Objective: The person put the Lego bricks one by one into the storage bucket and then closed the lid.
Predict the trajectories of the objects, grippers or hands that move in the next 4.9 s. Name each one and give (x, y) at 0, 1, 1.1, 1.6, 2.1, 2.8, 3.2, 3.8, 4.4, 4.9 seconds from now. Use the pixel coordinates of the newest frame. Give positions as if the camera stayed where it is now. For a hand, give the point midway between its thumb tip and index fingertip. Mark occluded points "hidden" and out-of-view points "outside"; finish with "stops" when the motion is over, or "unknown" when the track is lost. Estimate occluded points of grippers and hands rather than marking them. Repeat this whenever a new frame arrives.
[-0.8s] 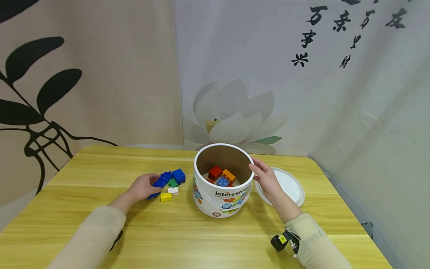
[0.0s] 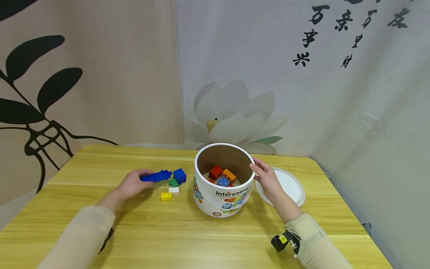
long blue brick: (156, 176) (162, 156) (165, 156) (180, 151) (200, 150) (222, 156) (227, 158) hidden hidden hidden
left hand: (151, 178) (157, 158) (160, 157) (175, 152) (195, 151) (215, 156) (220, 157) (193, 155) (167, 179) (164, 195)

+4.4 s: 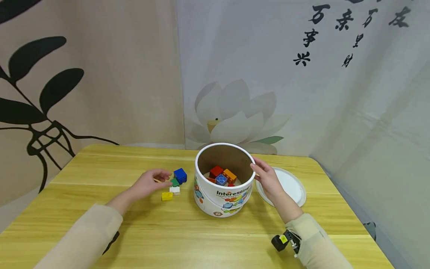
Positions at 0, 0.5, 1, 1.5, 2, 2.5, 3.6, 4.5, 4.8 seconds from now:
yellow brick: (167, 196) (167, 195) (166, 196) (166, 186) (170, 173) (175, 165) (212, 153) (227, 185) (227, 185)
left hand: (168, 179) (165, 194) (163, 197) (163, 187) (165, 174) (171, 165) (206, 153) (197, 154) (179, 164)

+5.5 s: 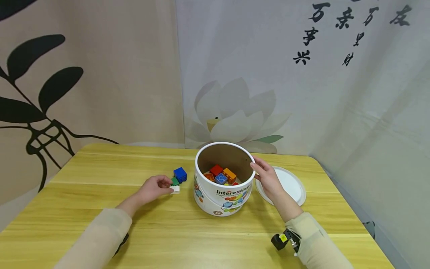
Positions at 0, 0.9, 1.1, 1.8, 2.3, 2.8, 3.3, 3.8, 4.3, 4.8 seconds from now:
white brick: (175, 189) (172, 189) (171, 185) (171, 168) (176, 156) (188, 151) (208, 154) (220, 156) hidden hidden
left hand: (170, 187) (168, 190) (167, 186) (166, 169) (170, 158) (182, 153) (202, 155) (214, 157) (194, 155) (170, 173)

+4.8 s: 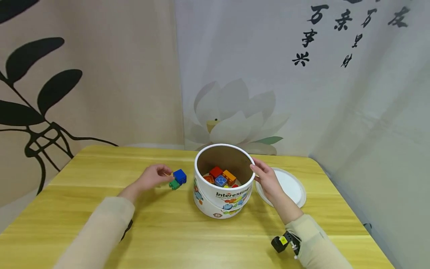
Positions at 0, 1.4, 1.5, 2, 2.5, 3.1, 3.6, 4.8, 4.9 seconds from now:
green brick: (174, 185) (174, 187) (173, 185) (170, 175) (169, 165) (178, 151) (194, 148) (215, 180) (217, 183)
left hand: (170, 175) (171, 188) (171, 186) (166, 177) (165, 167) (174, 154) (191, 152) (208, 158) (205, 154)

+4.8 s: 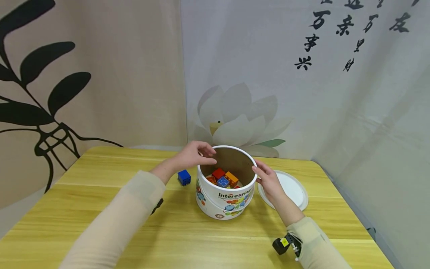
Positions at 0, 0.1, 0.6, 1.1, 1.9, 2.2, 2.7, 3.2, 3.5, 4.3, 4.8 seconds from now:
dark blue cube brick: (184, 178) (184, 178) (184, 178) (185, 177) (184, 176) (182, 174) (177, 167) (176, 160) (180, 155) (197, 147) (214, 148)
left hand: (211, 159) (208, 155) (188, 159) (181, 170) (181, 176) (179, 173) (175, 166) (174, 158) (177, 153) (193, 145) (211, 146)

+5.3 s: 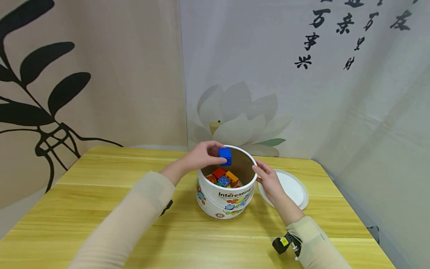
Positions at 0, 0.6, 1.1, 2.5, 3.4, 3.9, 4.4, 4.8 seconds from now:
dark blue cube brick: (225, 156) (233, 184) stops
white round lid: (285, 190) (285, 190) (285, 190) (284, 190) (295, 189) (303, 181) (289, 165) (266, 157)
left hand: (221, 155) (225, 160) (224, 157) (266, 189) (274, 187) (277, 175) (257, 161) (233, 154)
right hand: (248, 162) (249, 162) (257, 161) (299, 178) (310, 186) (315, 175) unknown

